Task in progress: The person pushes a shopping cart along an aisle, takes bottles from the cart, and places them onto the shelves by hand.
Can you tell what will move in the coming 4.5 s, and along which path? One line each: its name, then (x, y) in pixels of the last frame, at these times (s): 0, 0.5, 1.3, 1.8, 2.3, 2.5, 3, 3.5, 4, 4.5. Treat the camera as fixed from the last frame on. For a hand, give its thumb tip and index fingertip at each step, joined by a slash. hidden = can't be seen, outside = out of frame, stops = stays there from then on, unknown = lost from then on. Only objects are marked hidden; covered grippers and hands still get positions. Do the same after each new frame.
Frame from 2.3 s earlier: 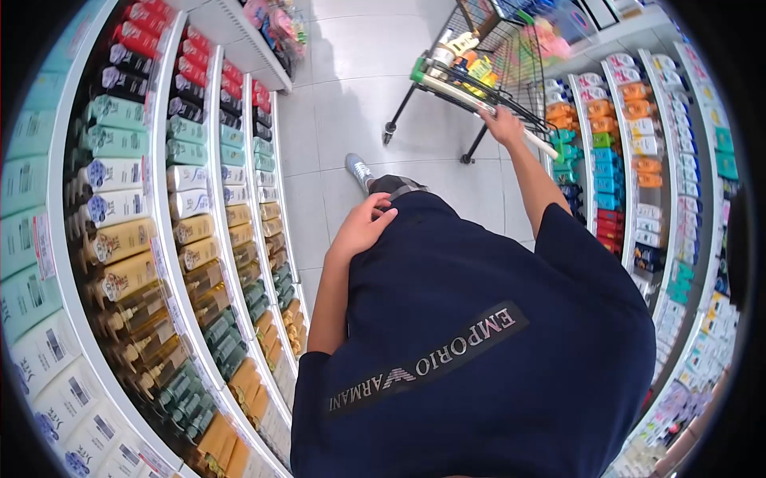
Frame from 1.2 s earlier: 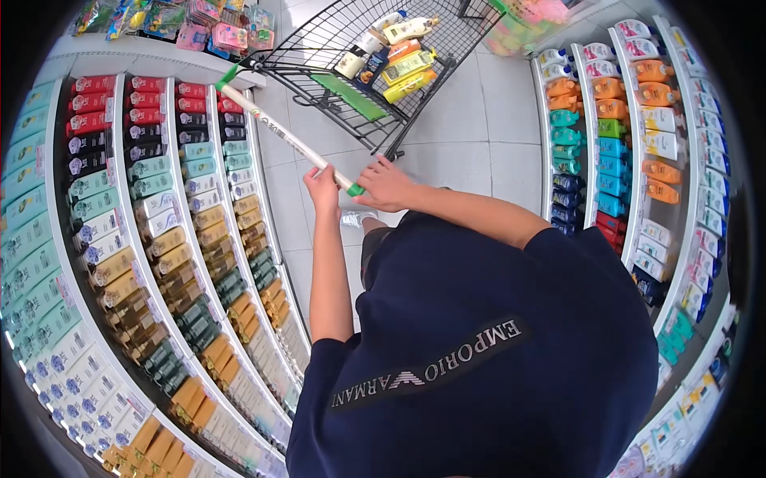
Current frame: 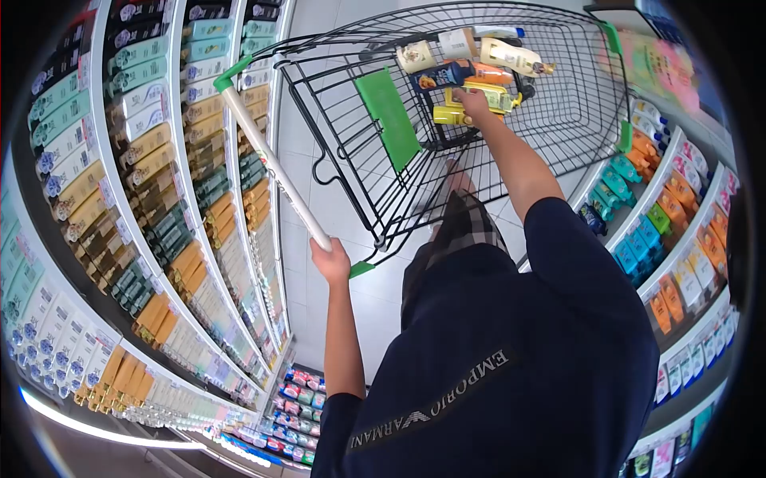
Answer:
wire shopping cart with green trim: (437, 119) (432, 137) (529, 136) stops
dark blue pump shampoo bottle: (440, 76) (435, 90) (471, 251) (451, 458) (509, 452) (525, 443) (565, 418) (592, 400) (593, 393) (588, 390)
left hand: (332, 240)/(326, 240) (328, 254)/(326, 248) (363, 287)/(322, 275) (426, 425)/(447, 420) (491, 432)/(501, 423) (508, 421)/(519, 413) (554, 388)/(567, 381) (574, 380)/(586, 382) (578, 369)/(581, 370) (569, 370)/(570, 367)
right hand: (451, 90)/(469, 90) (434, 81)/(447, 81) (490, 254)/(517, 220) (441, 455)/(480, 448) (512, 446)/(530, 433) (525, 436)/(540, 426) (557, 410)/(568, 406) (580, 379)/(585, 387) (586, 371)/(589, 375) (584, 365)/(585, 367)

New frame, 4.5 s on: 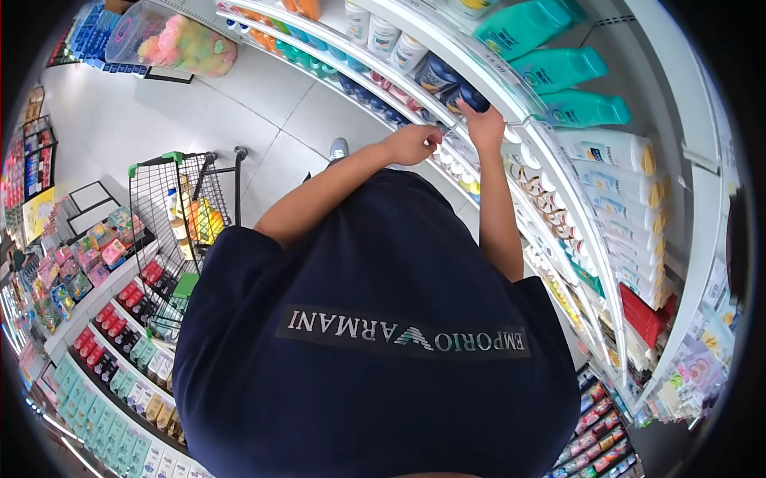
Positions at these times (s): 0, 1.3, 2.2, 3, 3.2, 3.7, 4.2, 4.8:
wire shopping cart with green trim: (182, 233) (182, 233) (182, 233) (182, 233) (182, 233) (182, 233) (180, 258) (178, 244)
yellow bottle with orange cap: (213, 222) (213, 222) (222, 230) (242, 220) (220, 226) (183, 275) (191, 298) (242, 290)
left hand: (432, 148)/(437, 142) (276, 302)/(279, 296) (194, 261)/(197, 261) (216, 247)/(220, 254) (199, 261)/(207, 260) (176, 320)/(178, 311) (213, 345)/(210, 347) (220, 337)/(224, 338)
right hand: (460, 103)/(481, 98) (291, 259)/(298, 254) (204, 225)/(207, 220) (215, 218)/(219, 214) (183, 231)/(185, 224) (145, 317)/(138, 298) (166, 351)/(160, 335) (217, 378)/(197, 347)

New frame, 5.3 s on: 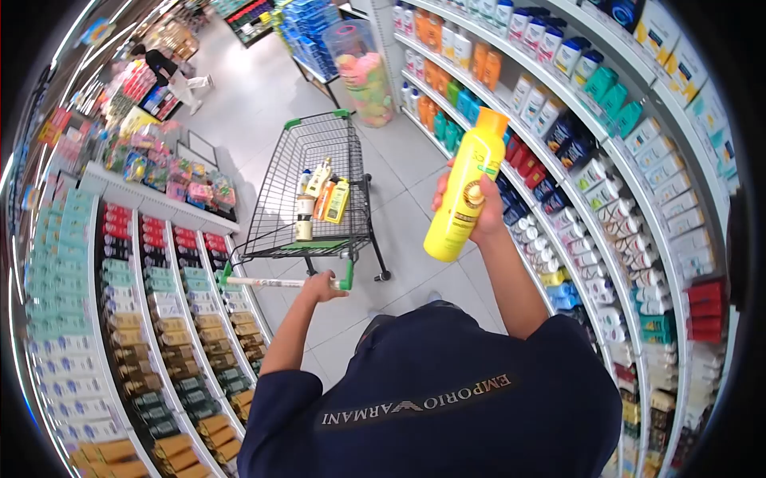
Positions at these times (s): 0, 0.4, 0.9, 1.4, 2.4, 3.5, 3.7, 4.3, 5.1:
wire shopping cart with green trim: (309, 197) (321, 205) (355, 232) (385, 255) (488, 348) (554, 418) (554, 413) (544, 410) (568, 449)
yellow bottle with orange cap: (467, 186) (469, 273) (513, 375) (567, 409) (589, 465) outside outside outside hidden
left hand: (345, 290)/(328, 281) (363, 290)/(345, 280) (403, 320)/(398, 298) (381, 351)/(370, 346) (509, 426)/(497, 421) (542, 466)/(538, 469) (538, 462)/(534, 467) (522, 470)/(515, 468) outside
right hand: (487, 175)/(449, 163) (495, 262)/(458, 246) (533, 375)/(510, 350) (584, 404)/(568, 389) (607, 460)/(595, 455) outside outside outside unknown

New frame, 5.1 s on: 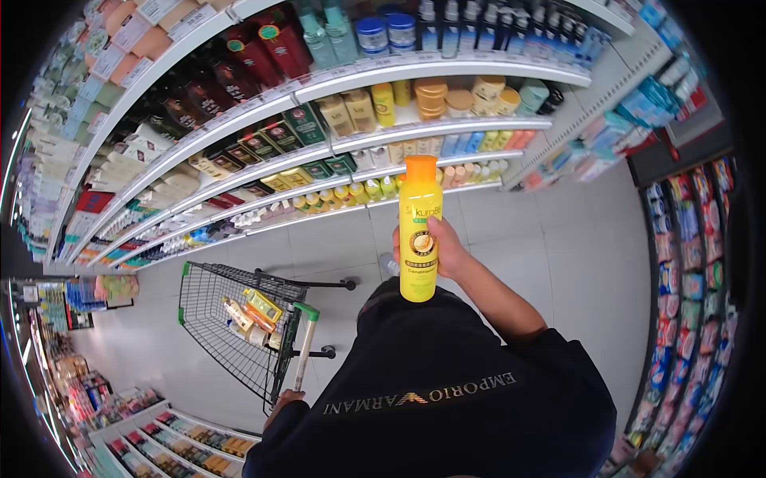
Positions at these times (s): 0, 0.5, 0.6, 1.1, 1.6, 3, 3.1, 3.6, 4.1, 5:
wire shopping cart with green trim: (245, 325) (254, 298) stops
yellow bottle with orange cap: (419, 229) (411, 176) (410, 172) (431, 126) (421, 112) (402, 106) stops
left hand: (302, 386)/(292, 388) (298, 232)/(290, 228) (367, 209)/(348, 185) (439, 145)/(421, 129) (419, 132)/(398, 114) (392, 138)/(386, 127) (393, 141)/(387, 130) (389, 147)/(381, 140) (390, 148)/(383, 143) (401, 192)/(395, 186)
right hand: (432, 215)/(398, 220) (403, 162)/(392, 161) (401, 164)/(394, 155) (416, 114)/(423, 101) (408, 111)/(417, 96) (391, 90)/(392, 79) (387, 92)/(389, 81) (374, 95)/(371, 80) (378, 95)/(376, 82) (408, 97)/(412, 82)

